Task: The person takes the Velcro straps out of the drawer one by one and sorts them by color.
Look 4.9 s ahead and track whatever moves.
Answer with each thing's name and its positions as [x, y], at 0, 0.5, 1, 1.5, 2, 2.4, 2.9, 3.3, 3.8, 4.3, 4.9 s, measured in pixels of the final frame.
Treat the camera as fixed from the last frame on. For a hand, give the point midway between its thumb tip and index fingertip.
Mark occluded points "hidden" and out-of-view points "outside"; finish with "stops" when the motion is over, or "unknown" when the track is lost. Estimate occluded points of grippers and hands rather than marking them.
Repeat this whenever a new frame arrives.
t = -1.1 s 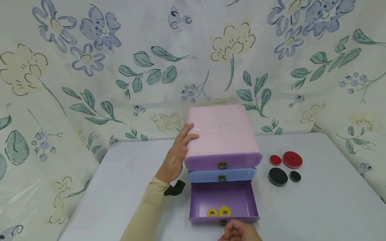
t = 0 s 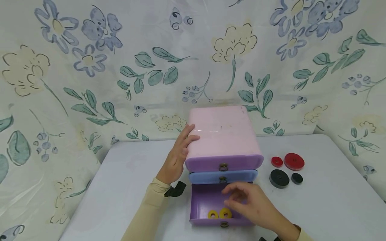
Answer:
larger yellow Velcro strap roll: [226, 214] [226, 214] [226, 214] [226, 214] [226, 214] [226, 214] [225, 212] [225, 206] [234, 203] [243, 199] [259, 195]
right hand: [213, 196] [211, 199] [213, 202] [211, 207] [213, 210] [214, 211] [213, 210] [214, 205] [222, 202] [232, 198] [248, 195]

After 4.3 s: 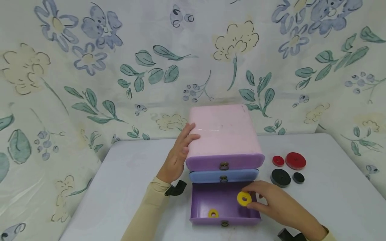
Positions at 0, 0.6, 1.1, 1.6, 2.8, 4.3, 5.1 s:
larger yellow Velcro strap roll: [244, 198] [260, 195] [271, 192] [280, 195] [286, 201] stops
right hand: [233, 197] [249, 194] [260, 193] [269, 195] [274, 201] [226, 198] [204, 204]

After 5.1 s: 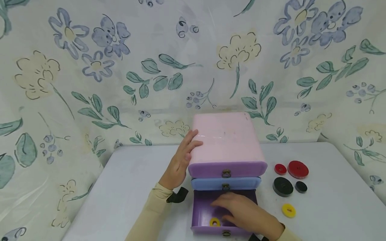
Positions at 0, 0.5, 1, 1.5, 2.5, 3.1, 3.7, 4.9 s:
smaller yellow Velcro strap roll: [215, 223] [215, 223] [216, 223] [217, 220] [219, 211] [225, 210] [239, 207] [277, 206]
right hand: [206, 211] [202, 219] [207, 222] [207, 218] [207, 210] [214, 210] [228, 206] [264, 207]

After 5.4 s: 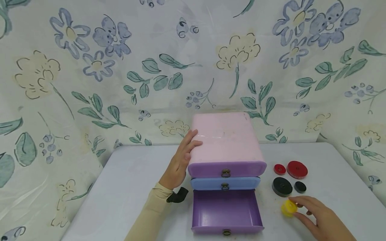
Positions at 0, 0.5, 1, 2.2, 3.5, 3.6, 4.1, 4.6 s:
smaller yellow Velcro strap roll: [291, 206] [299, 208] [303, 207] [306, 209] stops
right hand: [278, 207] [287, 208] [291, 211] [292, 209] [250, 216] [248, 218] [238, 226] outside

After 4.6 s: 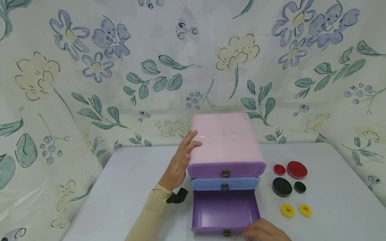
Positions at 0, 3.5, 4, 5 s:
purple plastic drawer: [226, 212] [226, 209] [225, 204] [224, 196]
right hand: outside [212, 226] [211, 215] [211, 197]

